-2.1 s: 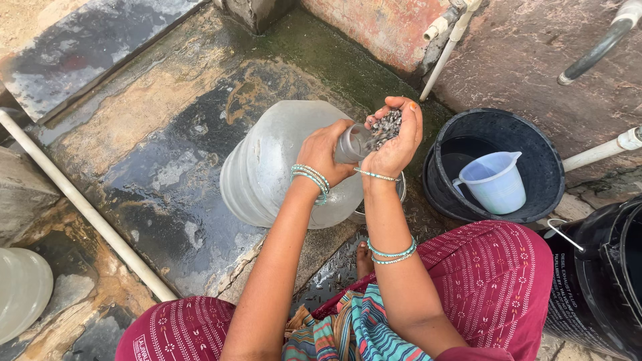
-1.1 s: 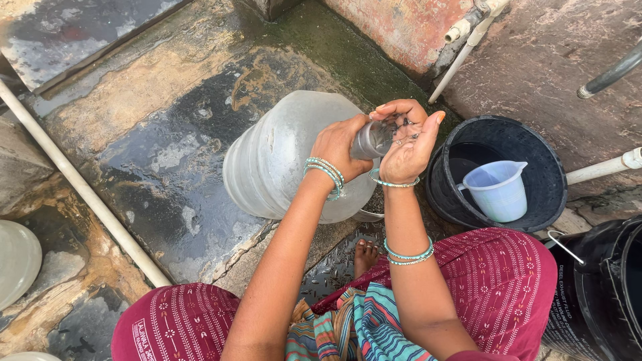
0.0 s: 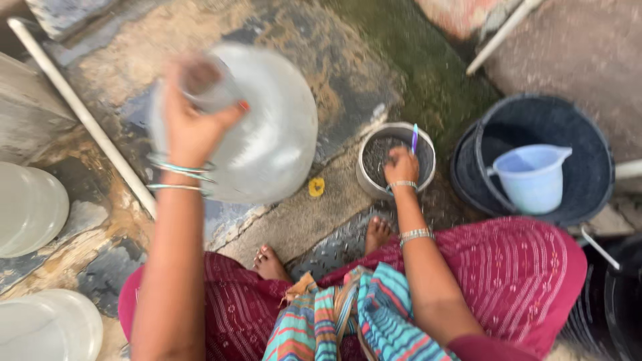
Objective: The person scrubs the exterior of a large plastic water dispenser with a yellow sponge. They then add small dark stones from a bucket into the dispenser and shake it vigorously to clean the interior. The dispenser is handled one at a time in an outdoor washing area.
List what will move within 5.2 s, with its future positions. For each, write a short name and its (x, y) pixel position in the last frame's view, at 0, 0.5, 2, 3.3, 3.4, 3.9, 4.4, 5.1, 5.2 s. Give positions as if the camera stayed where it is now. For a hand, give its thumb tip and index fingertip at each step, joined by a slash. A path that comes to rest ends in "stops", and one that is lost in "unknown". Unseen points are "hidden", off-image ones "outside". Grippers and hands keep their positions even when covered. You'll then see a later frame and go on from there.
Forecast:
large clear plastic water jug: (237, 122) (221, 150) (247, 164) (329, 108) (336, 151) outside (303, 137) (351, 50) (328, 50)
left hand: (248, 104)/(212, 58) (229, 101)/(188, 72) (1, 216)/outside (167, 129)/(180, 147) (183, 142)/(183, 162) (11, 122)/outside (100, 137)/(131, 159) (56, 124)/(64, 107) (66, 120)/(78, 107)
right hand: (388, 159)/(391, 152) (388, 156)/(393, 162) (423, 126)/(409, 113) (458, 56)/(461, 78) (433, 91)/(444, 111) (641, 49)/(567, 13) (441, 74)/(427, 79) (580, 51)/(534, 23) (551, 51)/(508, 24)

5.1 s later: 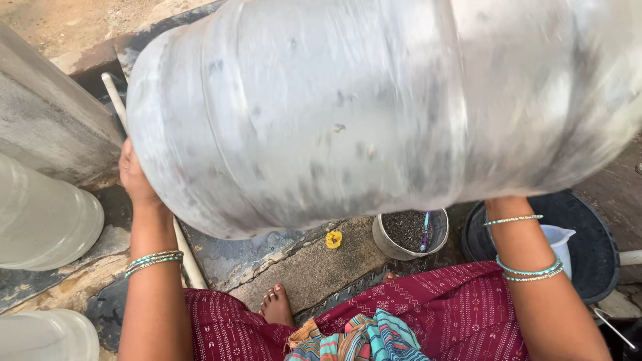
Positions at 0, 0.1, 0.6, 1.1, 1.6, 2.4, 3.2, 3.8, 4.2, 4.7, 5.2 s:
large clear plastic water jug: (376, 105) (357, 105) (332, 181) (361, 118) (332, 198) (342, 114) (392, 114) (332, 178) (386, 114) (343, 209) (377, 101)
left hand: (142, 139)/(151, 128) (147, 138)/(156, 130) (197, 160)/(194, 176) (139, 137)/(143, 140) (195, 159)/(196, 183) (150, 134)/(172, 150) (123, 141)/(123, 131) (189, 165)/(193, 169) (100, 147)/(110, 146) (198, 167)/(202, 208) (117, 143)/(126, 141)
right hand: (547, 120)/(514, 99) (529, 120)/(496, 100) (427, 146)/(431, 156) (527, 122)/(499, 100) (426, 149)/(437, 169) (517, 118)/(486, 98) (545, 138)/(506, 103) (433, 152)/(445, 160) (538, 144)/(505, 113) (435, 159)/(440, 176) (558, 150)/(522, 125)

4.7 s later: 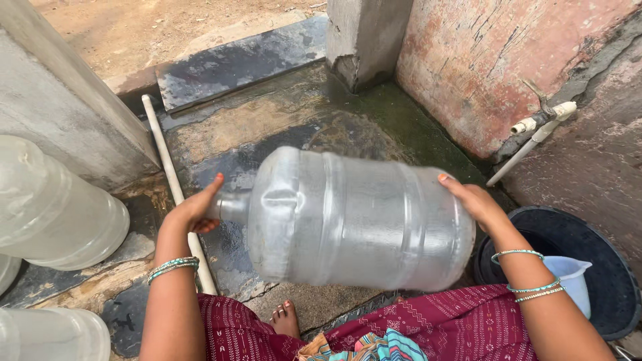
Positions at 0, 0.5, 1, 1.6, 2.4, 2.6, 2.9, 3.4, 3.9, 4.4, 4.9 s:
large clear plastic water jug: (353, 221) (390, 116) (343, 192) (384, 108) (345, 172) (365, 102) (369, 146) (358, 182) (364, 149) (357, 157) (402, 142)
left hand: (221, 173)/(220, 212) (158, 143)/(165, 142) (189, 155)/(211, 178) (174, 152)/(174, 141) (193, 164)/(195, 165) (163, 161)/(162, 151) (183, 156)/(186, 152) (223, 161)/(219, 168) (152, 145)/(173, 148) (200, 150)/(193, 139) (178, 150)/(192, 147)
right hand: (443, 178)/(448, 196) (557, 167)/(524, 145) (473, 158)/(441, 170) (551, 157)/(508, 123) (461, 173)/(461, 155) (554, 168)/(512, 136) (531, 168)/(502, 141) (455, 165)/(458, 166) (542, 168)/(508, 139) (485, 168)/(482, 148) (539, 172)/(499, 143)

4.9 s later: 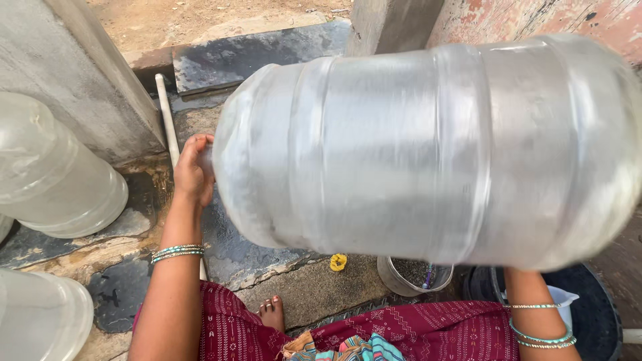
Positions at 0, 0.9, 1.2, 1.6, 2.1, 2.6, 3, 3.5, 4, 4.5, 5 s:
large clear plastic water jug: (421, 155) (416, 136) (380, 159) (361, 210) (413, 151) (358, 222) (428, 124) (365, 212) (393, 110) (371, 137) (347, 196)
left hand: (201, 139)/(214, 137) (186, 141)/(192, 136) (194, 141)/(210, 151) (229, 165)/(228, 178) (200, 146)/(209, 141) (233, 169)/(224, 198) (224, 152)/(231, 144) (237, 151)/(241, 170) (169, 152)/(184, 134) (187, 148)/(196, 145) (216, 143)/(209, 142)
right hand: (554, 200)/(516, 168) (567, 199)/(533, 161) (551, 198)/(507, 171) (468, 196)/(465, 193) (558, 198)/(537, 166) (461, 199)/(461, 215) (606, 203)/(569, 170) (470, 199)/(469, 210) (574, 232)/(586, 158) (509, 183)/(498, 166) (451, 187)/(445, 197)

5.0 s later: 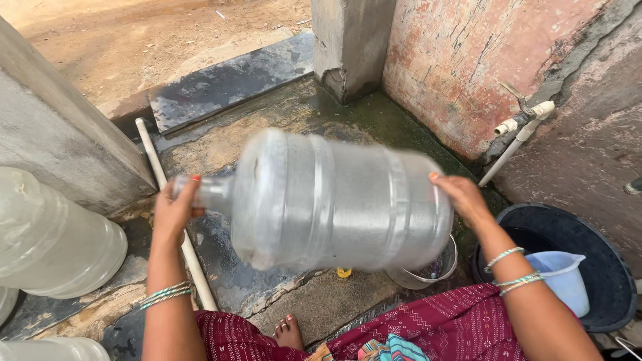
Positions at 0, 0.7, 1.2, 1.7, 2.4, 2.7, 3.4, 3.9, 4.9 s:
large clear plastic water jug: (335, 204) (338, 177) (347, 145) (356, 149) (363, 120) (389, 153) (366, 126) (350, 169) (378, 148)
left hand: (197, 174)/(192, 174) (183, 178)/(193, 178) (187, 184)/(185, 175) (175, 179)/(191, 184) (158, 186)/(158, 165) (181, 175)/(203, 179) (170, 187)/(159, 163) (187, 185)/(200, 181) (156, 184)/(161, 182)
right hand: (435, 178)/(433, 188) (488, 158)/(448, 158) (506, 168)/(508, 130) (521, 169)/(483, 148) (557, 162)/(516, 142) (541, 172)/(511, 147) (537, 173)/(509, 144) (492, 174)/(471, 165) (527, 177)/(495, 152)

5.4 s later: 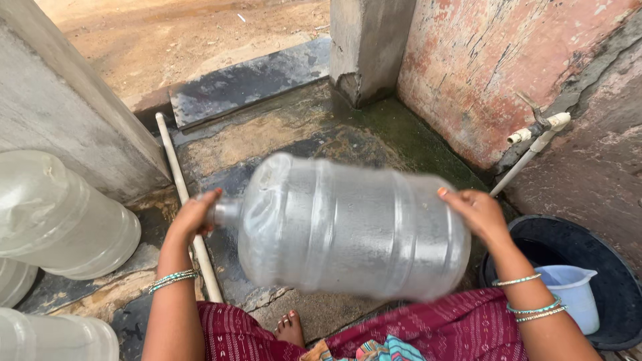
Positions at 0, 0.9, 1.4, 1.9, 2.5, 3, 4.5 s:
large clear plastic water jug: (346, 227) (343, 238) (401, 162) (353, 185) (368, 131) (334, 179) (276, 121)
left hand: (219, 191)/(220, 205) (213, 191)/(215, 204) (142, 199)/(153, 190) (212, 185)/(220, 187) (215, 177)/(221, 174) (180, 183)/(174, 162) (155, 176)/(152, 174)
right hand: (443, 197)/(452, 203) (436, 201)/(437, 216) (608, 216)/(599, 162) (480, 167)/(462, 161) (525, 199)/(540, 154) (470, 174)/(439, 182) (399, 94)/(437, 43)

